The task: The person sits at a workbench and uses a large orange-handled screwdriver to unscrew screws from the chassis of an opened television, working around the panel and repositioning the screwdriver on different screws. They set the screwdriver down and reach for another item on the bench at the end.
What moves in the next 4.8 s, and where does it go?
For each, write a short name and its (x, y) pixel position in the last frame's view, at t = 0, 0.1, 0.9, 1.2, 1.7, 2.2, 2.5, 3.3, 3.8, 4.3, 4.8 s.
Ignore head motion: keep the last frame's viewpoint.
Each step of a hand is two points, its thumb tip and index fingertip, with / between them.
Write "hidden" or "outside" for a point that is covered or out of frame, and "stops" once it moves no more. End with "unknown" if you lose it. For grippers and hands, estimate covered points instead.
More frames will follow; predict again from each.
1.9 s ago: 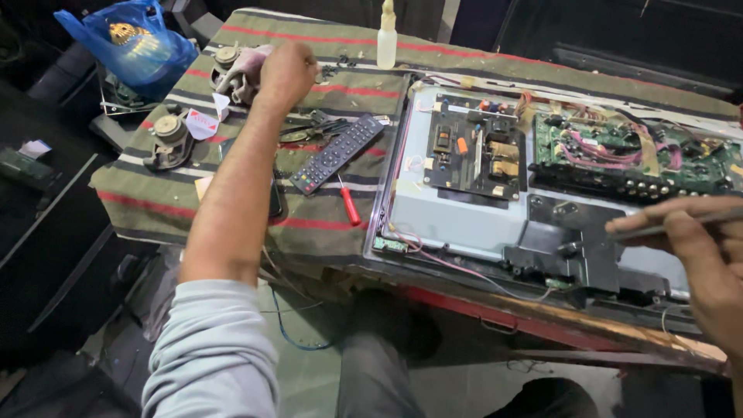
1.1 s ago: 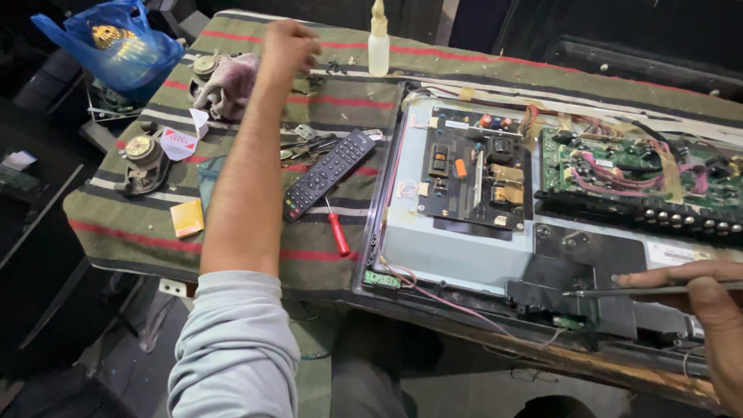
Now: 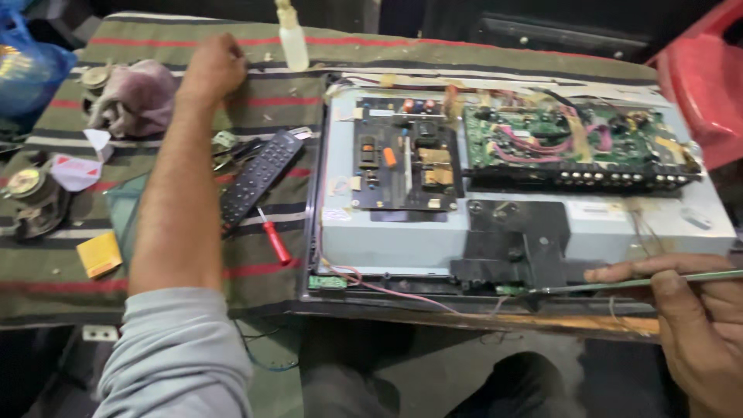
large orange-handled screwdriver: (691, 278) (711, 289) outside outside outside outside outside outside outside outside outside
small dark screw: hidden hidden hidden hidden (588, 332) (585, 339) (589, 335) (599, 337) (646, 326) (627, 302) (624, 305)
left hand: (248, 49)/(243, 46) (235, 37)/(232, 37) (417, 297)/(426, 280) (560, 341)/(565, 350) (568, 320)/(571, 335) (575, 319)/(578, 334) (579, 318)/(581, 331) (590, 320)/(594, 336) (595, 313)/(612, 330) (602, 338)/(583, 292) (609, 340)/(584, 288)
right hand: (668, 274)/(647, 263) (692, 282)/(665, 272) outside outside outside outside outside outside outside (707, 268)/(689, 266) (699, 267)/(681, 265)

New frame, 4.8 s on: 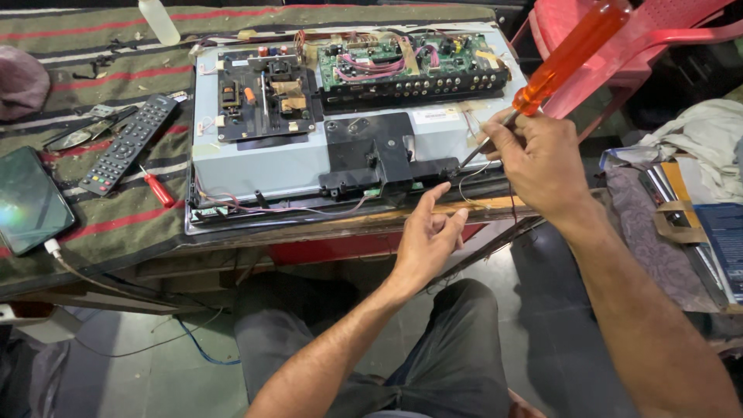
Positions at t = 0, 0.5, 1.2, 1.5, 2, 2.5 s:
large orange-handled screwdriver: (528, 101) (516, 90) (504, 84) (502, 87) (490, 88) (510, 82)
left hand: (464, 214)/(448, 184) (465, 214)/(444, 179) (468, 213)/(443, 179) (465, 210)/(446, 178) (461, 173)/(451, 164) (476, 156)/(462, 154)
right hand: (490, 124)/(485, 129) (474, 119)/(470, 123) (465, 125)/(462, 130) (463, 128)/(467, 137) (460, 136)/(465, 133) (479, 124)/(472, 109)

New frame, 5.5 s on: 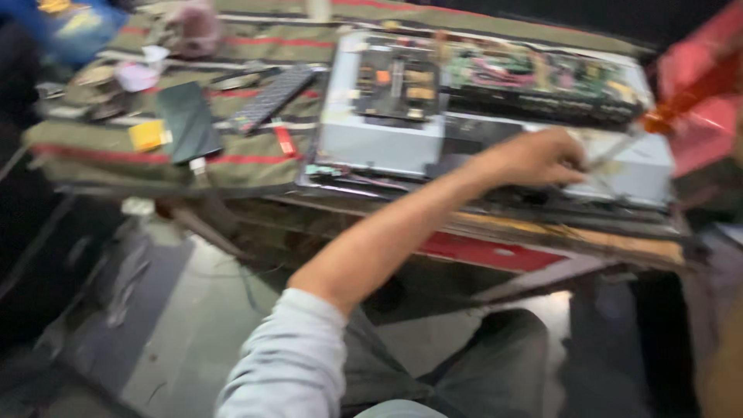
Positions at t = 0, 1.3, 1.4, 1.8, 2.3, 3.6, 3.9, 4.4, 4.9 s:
large orange-handled screwdriver: hidden (653, 128) (653, 128) (653, 127) (651, 131) (647, 123) (705, 64) (586, 83) (585, 82)
left hand: (581, 179)/(579, 171) (514, 111)/(530, 103) (522, 116)/(540, 112) (539, 137)/(560, 124) (516, 113)/(530, 114) (413, 137)/(423, 139) (430, 147)/(442, 145) (425, 145)/(437, 149) (423, 144)/(439, 152)

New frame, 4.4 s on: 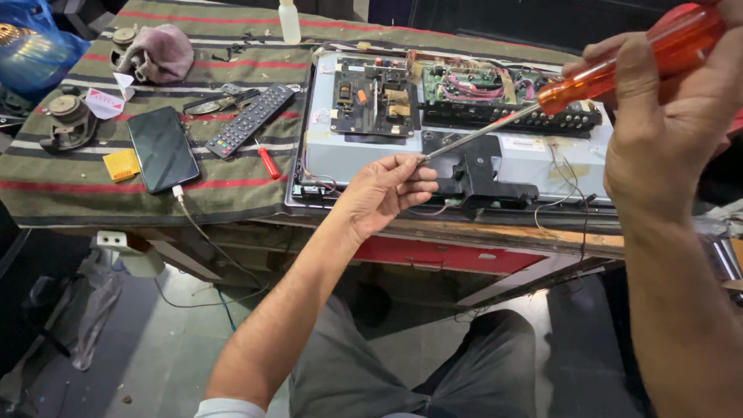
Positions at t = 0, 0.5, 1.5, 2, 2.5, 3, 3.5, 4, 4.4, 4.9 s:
large orange-handled screwdriver: (555, 98) (554, 96) (503, 108) (477, 116) (466, 119) (466, 113) (462, 117) (453, 115) stops
small dark screw: (420, 160) (418, 160) (430, 180) hidden hidden hidden hidden hidden hidden hidden
left hand: (409, 158)/(420, 162) (407, 158)/(422, 165) (413, 165)/(418, 165) (427, 191)/(429, 179) (433, 187)/(429, 177) (441, 176)/(434, 172) (446, 172)/(433, 169) (447, 164)/(432, 166) stops
right hand: (637, 60)/(677, 19) (637, 63)/(667, 21) (543, 58)/(567, 25) (499, 70)/(522, 28) (470, 75)/(503, 24) (464, 61)/(496, 8) (461, 75)/(489, 24) (466, 66)/(475, 17) (457, 67)/(471, 23) (461, 70)/(476, 25)

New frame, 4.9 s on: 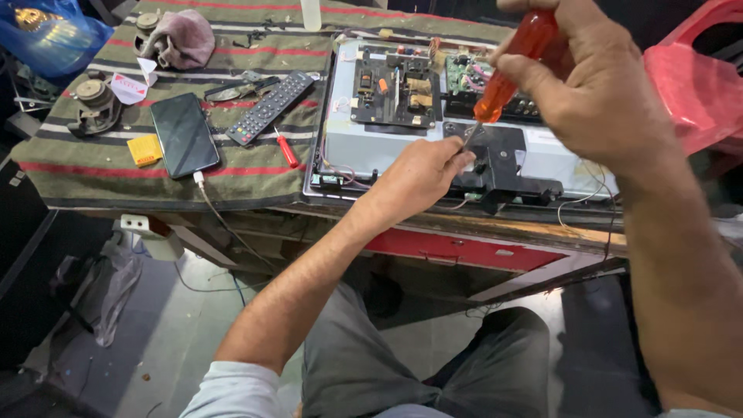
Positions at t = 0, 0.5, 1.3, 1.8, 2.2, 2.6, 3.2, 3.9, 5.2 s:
large orange-handled screwdriver: (488, 110) (489, 115) (481, 114) (485, 110) (485, 113) (486, 113) (488, 114) (486, 116) (326, 23)
left hand: (471, 157)/(456, 160) (469, 163)/(461, 162) (466, 166)/(455, 167) (466, 166)/(455, 166) (466, 166)/(457, 165) (466, 165)/(457, 166) (468, 163)/(458, 165) (467, 165)/(457, 166) (312, 112)/(317, 124)
right hand: (496, 60)/(514, 11) (492, 48)/(516, 4) (489, 55)/outside (497, 55)/(495, 9) (504, 58)/(498, 18) (510, 57)/(504, 9) (499, 48)/(512, 11) (516, 49)/(506, 15) (490, 88)/(495, 79)

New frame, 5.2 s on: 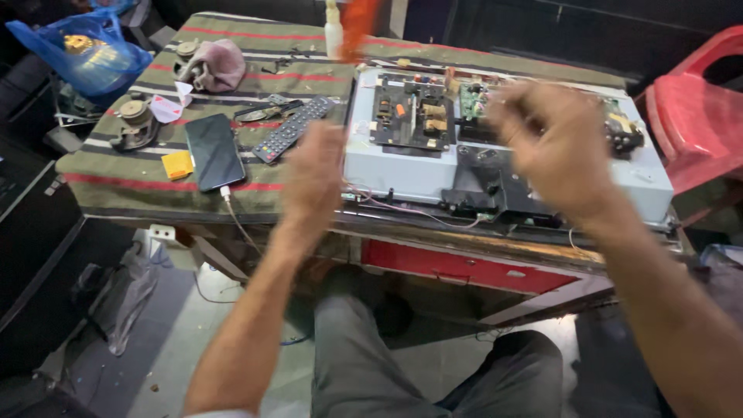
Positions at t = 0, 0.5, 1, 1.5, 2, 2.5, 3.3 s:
large orange-handled screwdriver: (351, 56) (283, 123) (283, 130) stops
left hand: (335, 135)/(338, 146) (270, 168)/(260, 179) (324, 176)/(317, 174) (425, 227)/(434, 207) (427, 229)/(433, 212) (438, 229)/(434, 218) (166, 118)/(125, 106)
right hand: (502, 117)/(508, 109) (459, 236)/(457, 225) (467, 227)/(454, 212) (464, 233)/(454, 216) (464, 239)/(458, 218) stops

